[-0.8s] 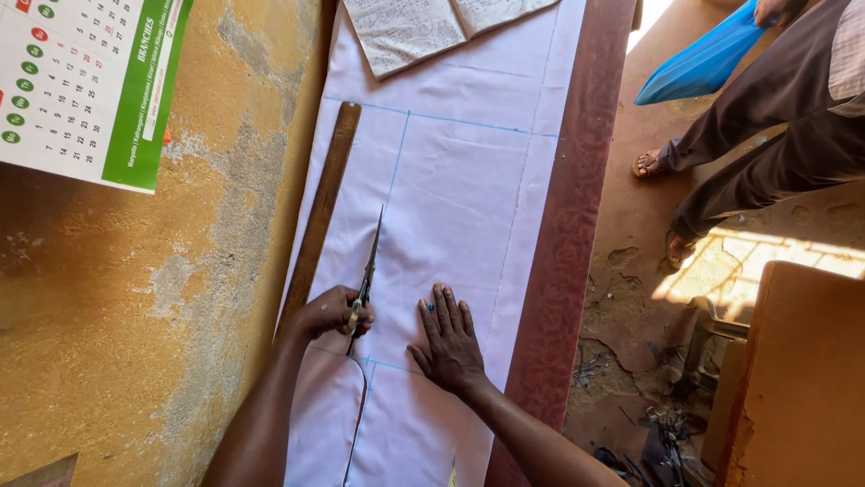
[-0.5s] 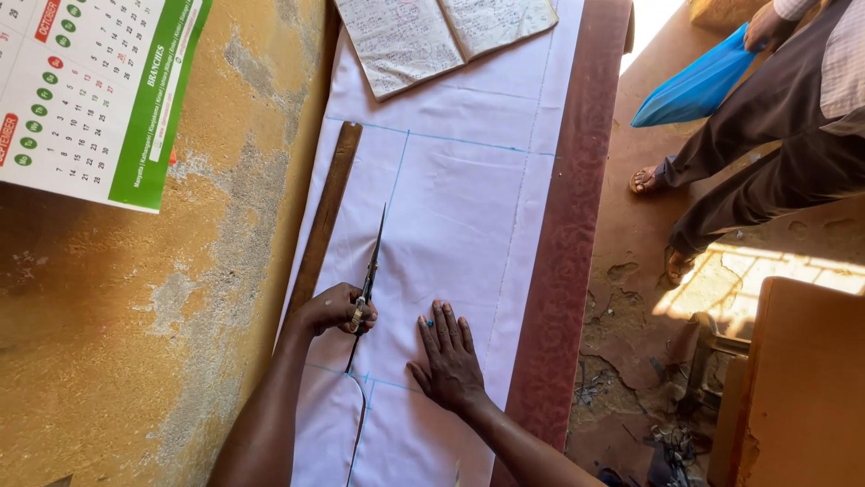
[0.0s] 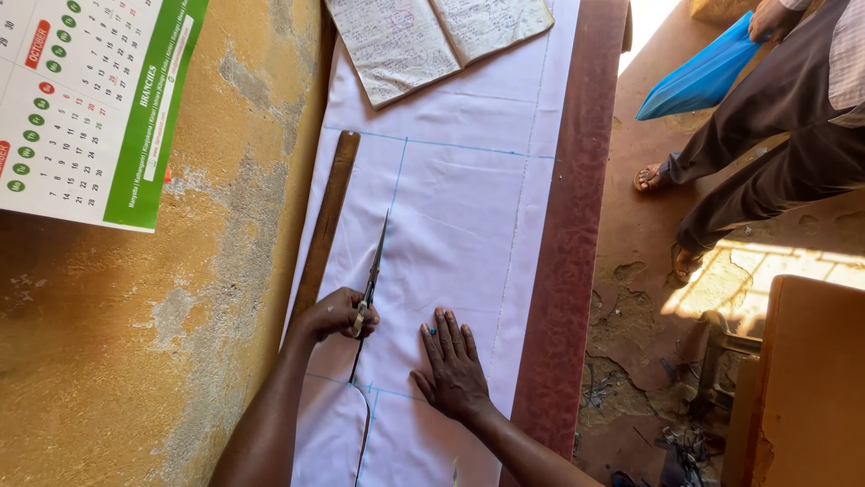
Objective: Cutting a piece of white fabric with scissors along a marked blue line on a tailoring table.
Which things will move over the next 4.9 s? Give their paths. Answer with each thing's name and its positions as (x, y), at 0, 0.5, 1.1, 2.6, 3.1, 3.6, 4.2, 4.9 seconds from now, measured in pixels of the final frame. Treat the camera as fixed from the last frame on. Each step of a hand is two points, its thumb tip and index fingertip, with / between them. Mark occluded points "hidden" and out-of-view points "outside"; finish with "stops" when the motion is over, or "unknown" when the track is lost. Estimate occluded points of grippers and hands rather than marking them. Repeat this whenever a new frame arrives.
metal tailoring scissors: (372, 279) (377, 253) (384, 221) (391, 181) (390, 178) (391, 177) (377, 294) outside
left hand: (374, 322)/(373, 323) (382, 296)/(378, 297) (382, 261)/(384, 268) (393, 212)/(392, 221) (395, 213)/(392, 220) (393, 209)/(392, 218) (393, 344)/(385, 347) outside

